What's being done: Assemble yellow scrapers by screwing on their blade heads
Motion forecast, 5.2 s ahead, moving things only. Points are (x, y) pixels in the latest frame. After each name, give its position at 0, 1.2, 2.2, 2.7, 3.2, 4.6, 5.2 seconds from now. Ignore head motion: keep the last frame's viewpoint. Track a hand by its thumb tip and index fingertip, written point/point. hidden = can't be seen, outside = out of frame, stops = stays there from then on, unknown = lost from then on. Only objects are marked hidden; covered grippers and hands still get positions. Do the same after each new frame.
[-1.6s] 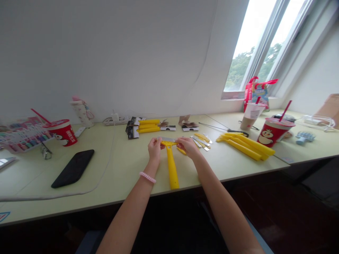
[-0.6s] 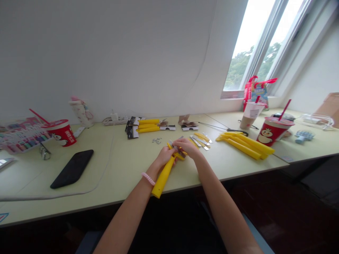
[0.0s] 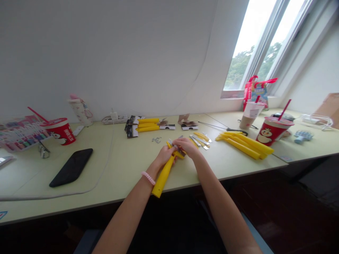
metal scraper blade: (173, 144) (184, 156) (182, 156) (167, 141) (167, 140) (167, 141) (163, 138)
yellow blade clamp plate: hidden hidden hidden (182, 149) (181, 150) (172, 133) (171, 138)
left hand: (179, 146)/(179, 148) (182, 151)/(183, 152) (181, 151)/(180, 153) (169, 142)/(169, 146) (168, 141)/(168, 145) (169, 141)/(169, 144) (170, 140)/(173, 144)
right hand: (174, 143)/(175, 147) (173, 144)/(170, 143) (173, 143)/(171, 144) (181, 145)/(183, 145) (183, 151)/(187, 151) (174, 138)/(172, 138) (173, 142)/(171, 145)

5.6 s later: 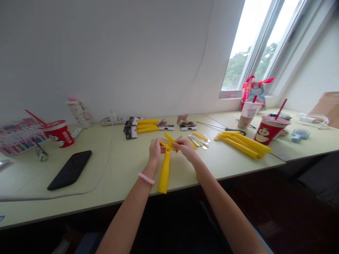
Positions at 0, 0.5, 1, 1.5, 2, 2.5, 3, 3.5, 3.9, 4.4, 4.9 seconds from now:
yellow scraper handle: (165, 169) (165, 172) (165, 172) (163, 171) (162, 169) (162, 169) (163, 172) (163, 173) (163, 174) (163, 174) (161, 163)
yellow blade clamp plate: (170, 140) (168, 142) (166, 144) (166, 145) (167, 142) (167, 142) (175, 147) (176, 149) (176, 150) (177, 150) (158, 141)
left hand: (162, 138)/(165, 143) (159, 141)/(162, 145) (159, 140)/(162, 144) (159, 140)/(163, 142) (174, 144)/(175, 148) (172, 142)/(174, 147) (177, 147)/(178, 150) (178, 148)/(179, 153) (178, 149)/(179, 154) (178, 149)/(180, 153) (160, 140)/(160, 142)
right hand: (173, 143)/(174, 148) (172, 143)/(171, 147) (171, 145)/(167, 143) (170, 146)/(168, 141) (172, 144)/(170, 140) (173, 144)/(170, 139) (173, 139)/(169, 139) (171, 140)/(170, 142) (171, 143)/(170, 144) (172, 142)/(170, 144) (183, 141)/(179, 140)

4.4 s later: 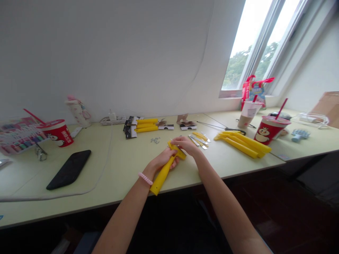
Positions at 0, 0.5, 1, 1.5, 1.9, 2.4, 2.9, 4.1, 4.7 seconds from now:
yellow scraper handle: (163, 174) (161, 163) (157, 157) (156, 157) (156, 157) (157, 159) (157, 161) (157, 166) (157, 161)
yellow blade clamp plate: (176, 150) (158, 141) (144, 140) (141, 143) (142, 143) (147, 141) (150, 141) (162, 143) (153, 141)
left hand: (177, 148)/(179, 152) (160, 140)/(160, 142) (148, 140)/(148, 141) (145, 143)/(145, 142) (146, 142)/(146, 142) (151, 141)/(152, 141) (154, 141)/(155, 142) (165, 144)/(166, 146) (157, 141)/(157, 142)
right hand: (172, 142)/(170, 143) (183, 140)/(179, 140) (162, 141)/(159, 138) (154, 142)/(151, 139) (157, 143)/(153, 142) (166, 144)/(160, 143) (166, 143)/(163, 144) (169, 144)/(167, 144) (171, 138)/(168, 137)

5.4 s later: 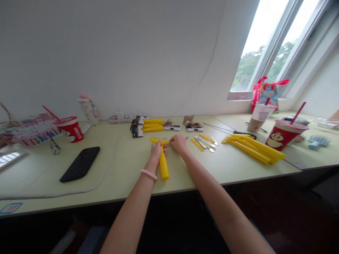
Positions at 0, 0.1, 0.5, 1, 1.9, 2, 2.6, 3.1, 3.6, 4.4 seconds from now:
yellow scraper handle: (163, 162) (163, 162) (162, 163) (165, 168) (165, 170) (165, 170) (174, 154) (175, 153) (174, 153) (157, 144)
yellow blade clamp plate: (160, 141) (160, 141) (165, 138) (174, 146) (177, 148) (177, 148) (178, 149) (178, 149) (178, 149) (155, 124)
left hand: (163, 141)/(163, 142) (163, 141)/(163, 142) (167, 139)/(168, 142) (178, 146)/(178, 149) (180, 148)/(181, 150) (180, 148)/(182, 150) (177, 162)/(182, 152) (172, 161)/(183, 154) (171, 159)/(182, 152) (161, 131)/(155, 124)
right hand: (173, 142)/(170, 143) (174, 143)/(170, 143) (177, 138)/(175, 138) (174, 142)/(173, 142) (176, 145)/(176, 147) (176, 145)/(178, 147) (177, 146)/(180, 145) (176, 146)/(179, 146) (176, 145)/(179, 144) (169, 144)/(168, 145)

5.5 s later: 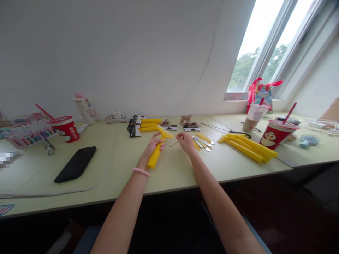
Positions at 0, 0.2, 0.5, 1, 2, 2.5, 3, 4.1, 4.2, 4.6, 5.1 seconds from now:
small screwdriver: (175, 143) (175, 143) (175, 143) (178, 142) (179, 140) (179, 139) (181, 132) (180, 135) stops
right hand: (176, 137)/(176, 138) (174, 138)/(174, 139) (173, 139)/(174, 140) (183, 140)/(180, 137) (185, 139)/(181, 141) (185, 136)/(182, 141) (187, 129)/(186, 132) (184, 131)/(183, 133) stops

